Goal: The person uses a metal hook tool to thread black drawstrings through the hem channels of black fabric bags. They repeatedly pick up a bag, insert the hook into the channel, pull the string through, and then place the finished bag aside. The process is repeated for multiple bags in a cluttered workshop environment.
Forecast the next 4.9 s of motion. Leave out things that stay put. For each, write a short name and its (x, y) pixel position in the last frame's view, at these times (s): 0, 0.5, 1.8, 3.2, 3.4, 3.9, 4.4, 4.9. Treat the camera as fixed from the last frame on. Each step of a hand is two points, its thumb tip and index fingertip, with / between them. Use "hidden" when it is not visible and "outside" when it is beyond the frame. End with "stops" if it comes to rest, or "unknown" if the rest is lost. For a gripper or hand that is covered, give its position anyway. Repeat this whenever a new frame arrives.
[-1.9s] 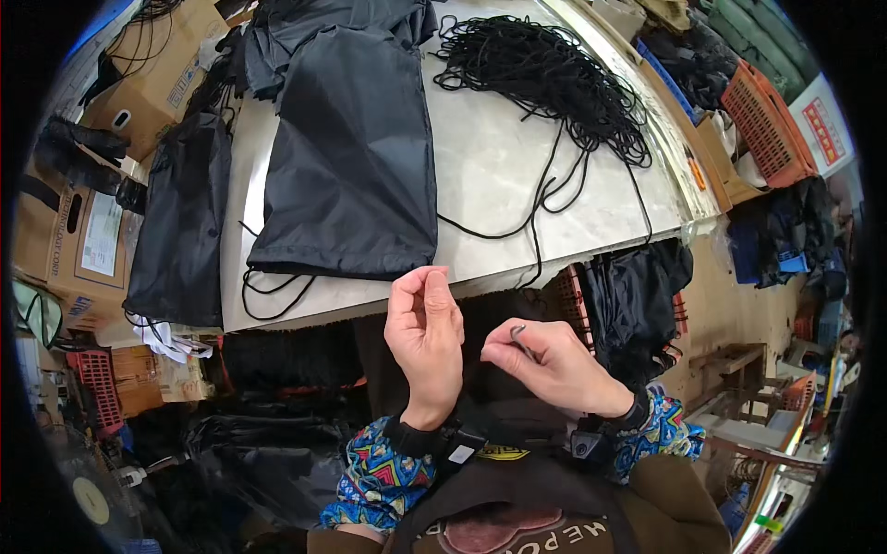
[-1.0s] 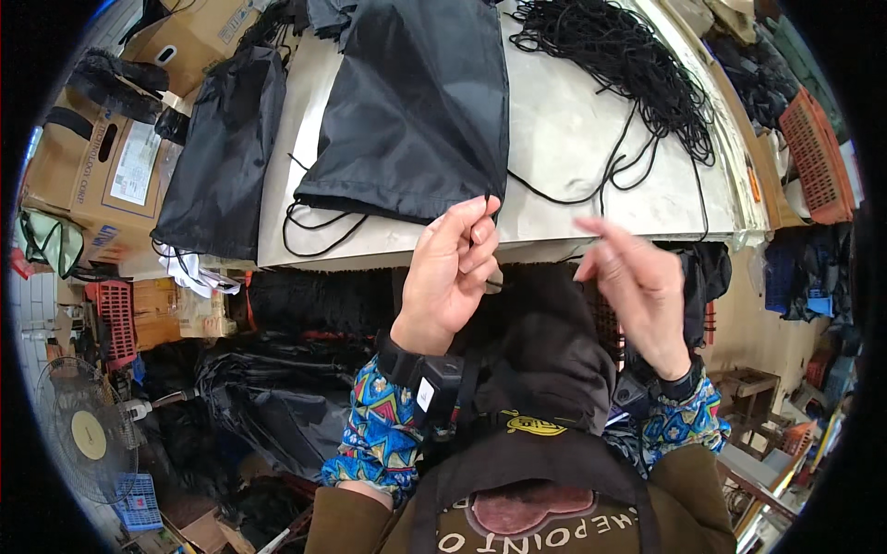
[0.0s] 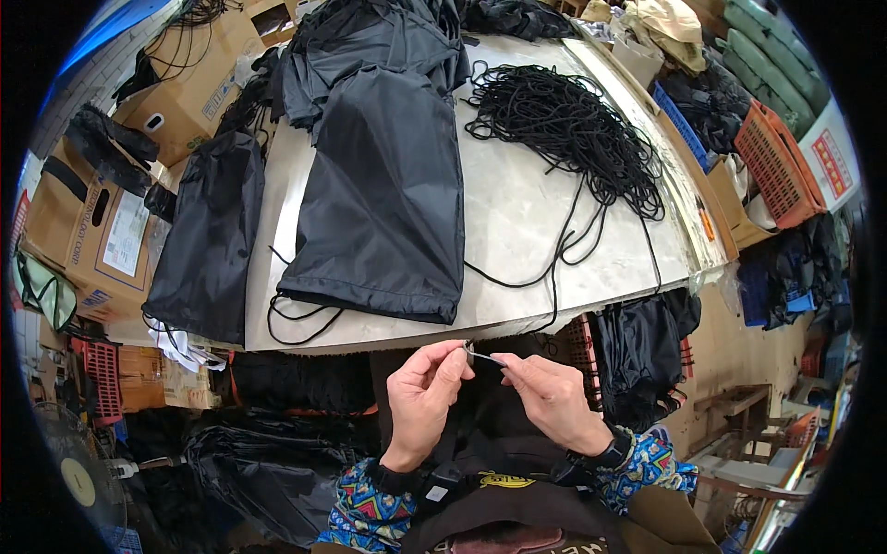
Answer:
black fabric bag: (381, 201) (381, 201) (397, 215) (357, 229) (421, 214) (457, 152) (455, 183) (438, 193)
metal hook tool: (506, 364) (534, 449) (501, 330) (516, 344) (525, 343) (349, 119) (779, 352) (522, 284)
black drawstring: (520, 284) (470, 391) (523, 284) (485, 286) (376, 345) (326, 279) (545, 320) (393, 342)
left hand: (459, 357)/(464, 347) (431, 334)/(429, 321) (451, 324)/(452, 334) (343, 300)/(368, 314) (498, 325)/(518, 352) (488, 288)/(484, 297) (357, 282)/(359, 278) (498, 351)/(503, 334)
right hand: (510, 377)/(499, 353) (507, 489)/(489, 476) (496, 343)/(501, 335) (562, 363)/(555, 346) (536, 343)/(531, 334) (541, 283)/(541, 258) (815, 345)/(816, 338) (514, 279)/(503, 296)

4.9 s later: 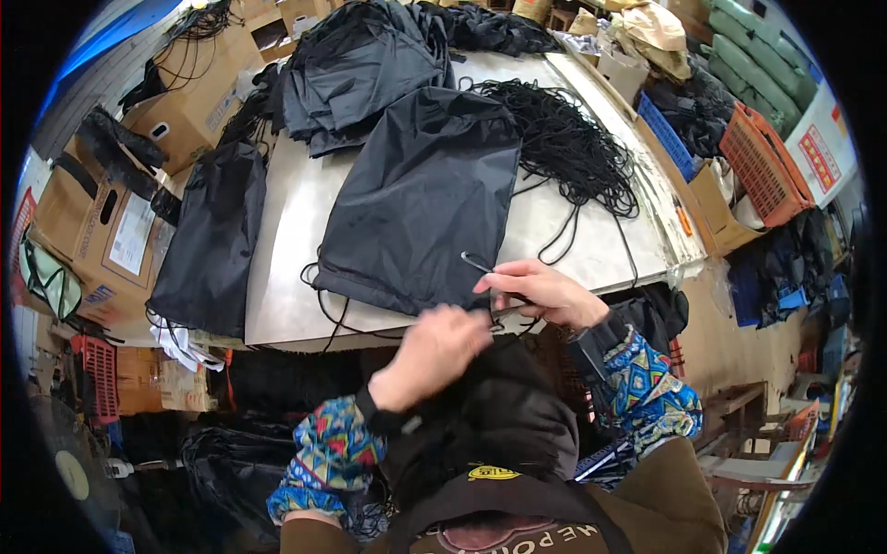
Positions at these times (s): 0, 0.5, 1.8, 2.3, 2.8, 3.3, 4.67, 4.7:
black fabric bag: (423, 201) (422, 219) (414, 211) (414, 226) (448, 227) (502, 220) (606, 355) (610, 356)
metal hook tool: (499, 278) (479, 280) (545, 372) (496, 340) (510, 348) (439, 186) hidden hidden
black drawstring: (381, 334) (370, 335) (351, 329) (345, 327) (335, 318) (401, 227) (740, 245) (742, 244)
left hand: (479, 341)/(483, 326) (447, 340)/(444, 348) (433, 321)/(435, 332) (437, 310)/(443, 323) (416, 295)/(431, 308) (470, 325)/(465, 324) (577, 382)/(581, 333) (570, 390)/(579, 351)
right hand: (491, 274)/(482, 291) (476, 283)/(461, 296) (474, 354)/(468, 336) (510, 351)/(500, 328) (516, 353)/(518, 350) (516, 229)/(512, 193) (779, 231)/(768, 197) (784, 227)/(773, 192)

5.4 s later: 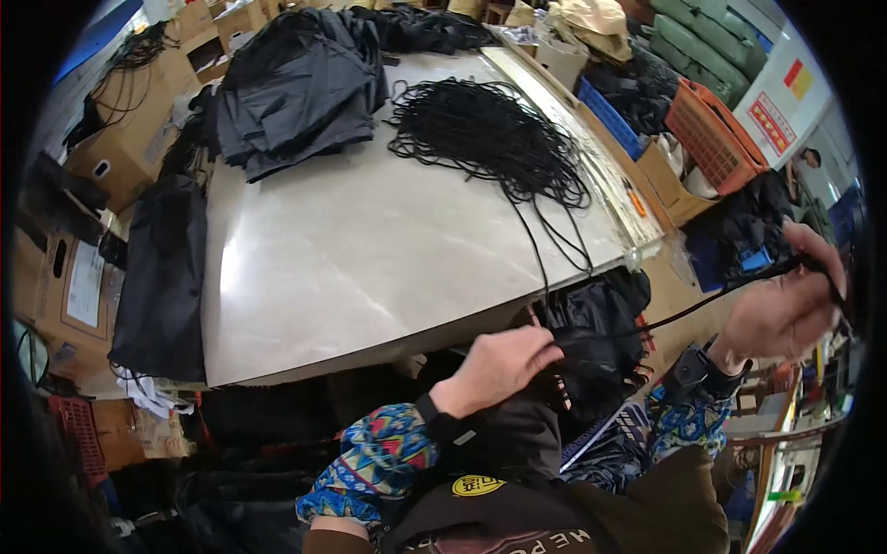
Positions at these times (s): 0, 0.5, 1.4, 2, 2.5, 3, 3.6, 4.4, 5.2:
black fabric bag: (582, 363) (317, 288) (356, 274) (169, 298) (155, 281) (169, 259) (165, 283) stops
metal hook tool: hidden (627, 175) (494, 360) (475, 358) (484, 354) (521, 302) (575, 219) hidden (470, 264)
black drawstring: (693, 306) (463, 314) (226, 301) hidden hidden hidden hidden hidden hidden
black drawstring: hidden hidden hidden hidden hidden hidden (528, 235) (417, 266) (410, 289)
left hand: (556, 356)/(550, 342) (180, 322)/(194, 314) (300, 367)/(308, 358) (106, 358)/(101, 362) (162, 301)/(160, 292) (191, 257)/(186, 254) (422, 324)/(434, 320) (116, 380)/(123, 360) (384, 254)/(405, 268)
right hand: (826, 276)/(819, 232) (672, 213)/(673, 195) (468, 373)/(441, 350) (467, 370)/(460, 343) (475, 362)/(472, 344) (525, 302)/(526, 286) (530, 231)/(527, 243) (577, 217)/(577, 220) (425, 299)/(414, 283)

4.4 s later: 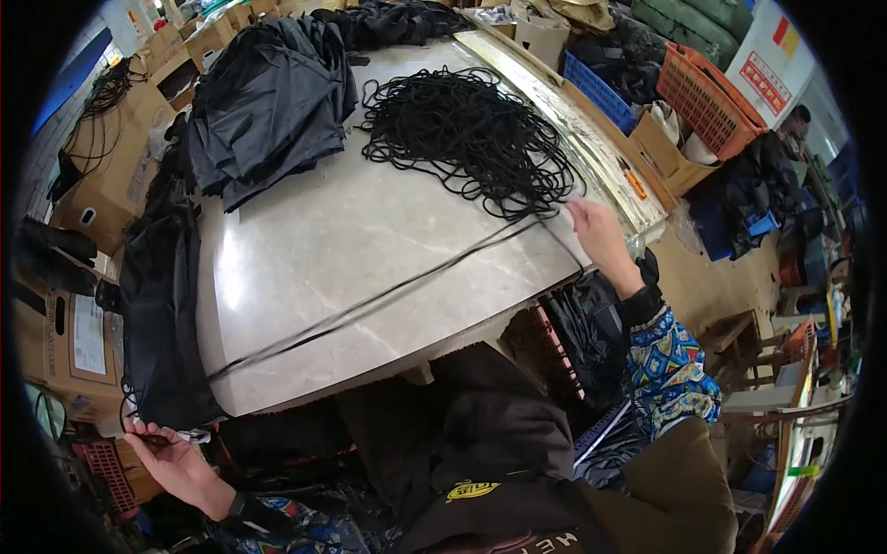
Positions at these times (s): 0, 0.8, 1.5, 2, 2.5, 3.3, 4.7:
metal hook tool: hidden (449, 287) hidden hidden hidden (443, 362) (415, 375)
black drawstring: (395, 291) (387, 321) (350, 264) (325, 297) (354, 312) (380, 396) (375, 363)
left hand: (129, 430)/(132, 411) (352, 291)/(378, 300) (232, 335)/(249, 356) (208, 365)/(228, 374) (231, 403)/(243, 392) (358, 360)/(382, 359) (368, 372)/(379, 366)
right hand: (571, 208)/(571, 210) (404, 329)/(393, 311) (528, 178)/(521, 184) (533, 209)/(524, 165) (542, 210)/(538, 215) (411, 394)/(413, 395) (426, 378)/(418, 381)

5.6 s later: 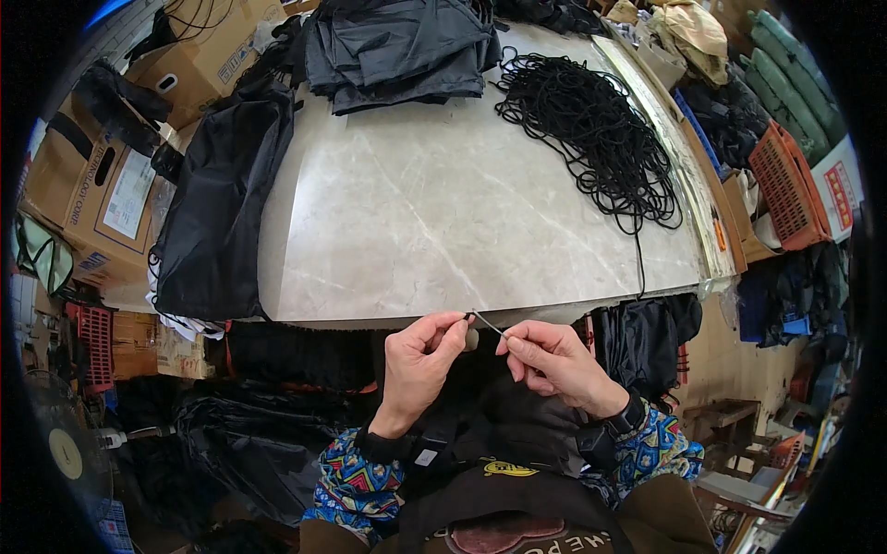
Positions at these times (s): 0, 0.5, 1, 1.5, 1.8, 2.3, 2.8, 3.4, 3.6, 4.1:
black fabric bag: (401, 48) (401, 48) (401, 48) (408, 7) (482, 110) (510, 185) (526, 194) stops
metal hook tool: (502, 335) (501, 347) (609, 356) (611, 302) (597, 297) (607, 311) (567, 376) (578, 383) (571, 379) (565, 374)
black drawstring: (468, 317) (476, 318) (589, 341) (602, 287) (587, 283) (520, 252) (515, 341) (510, 338) (519, 334) hidden
left hand: (461, 322)/(467, 317) (462, 328)/(477, 324) (548, 297)/(546, 304) (412, 54)/(412, 44) (460, 235)/(475, 231) (468, 310)/(454, 309) (485, 309)/(495, 320) (494, 307)/(502, 319) (489, 303)/(506, 315) (507, 321)/(513, 334)
right hand: (515, 342)/(501, 354) (509, 355)/(498, 362) (598, 364)/(582, 360) (614, 289)/(605, 298) (602, 294)/(592, 294) (550, 272)/(543, 258) (536, 366)/(533, 351) (530, 364)/(526, 344) (540, 362)/(536, 345) (526, 352)/(523, 337)

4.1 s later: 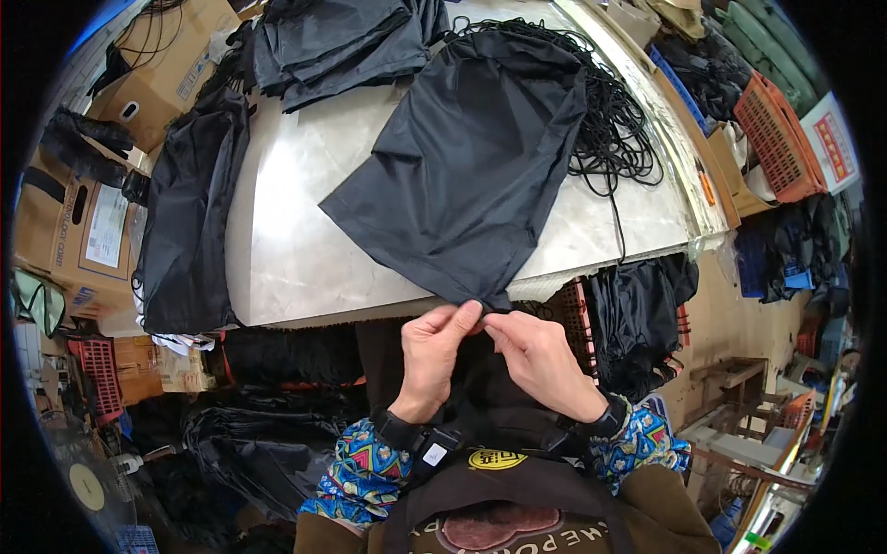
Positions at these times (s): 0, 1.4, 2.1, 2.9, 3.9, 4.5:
black fabric bag: (464, 169) (479, 27) (387, 149) (381, 157) (313, 158) (296, 189)
metal hook tool: (541, 355) hidden hidden (498, 277) (487, 293) (496, 313)
black drawstring: hidden hidden (510, 277) (285, 299) (443, 281) (252, 299)
left hand: (471, 303)/(481, 316) (457, 251)/(464, 227) (333, 283)/(340, 250) (448, 283)/(464, 285) (348, 256)/(360, 267) (397, 267)/(406, 282)
right hand: (496, 335)/(490, 318) (628, 210)/(626, 157) (730, 274)/(726, 260) (488, 284)/(484, 275) (559, 315)/(556, 298) (542, 334)/(536, 322)

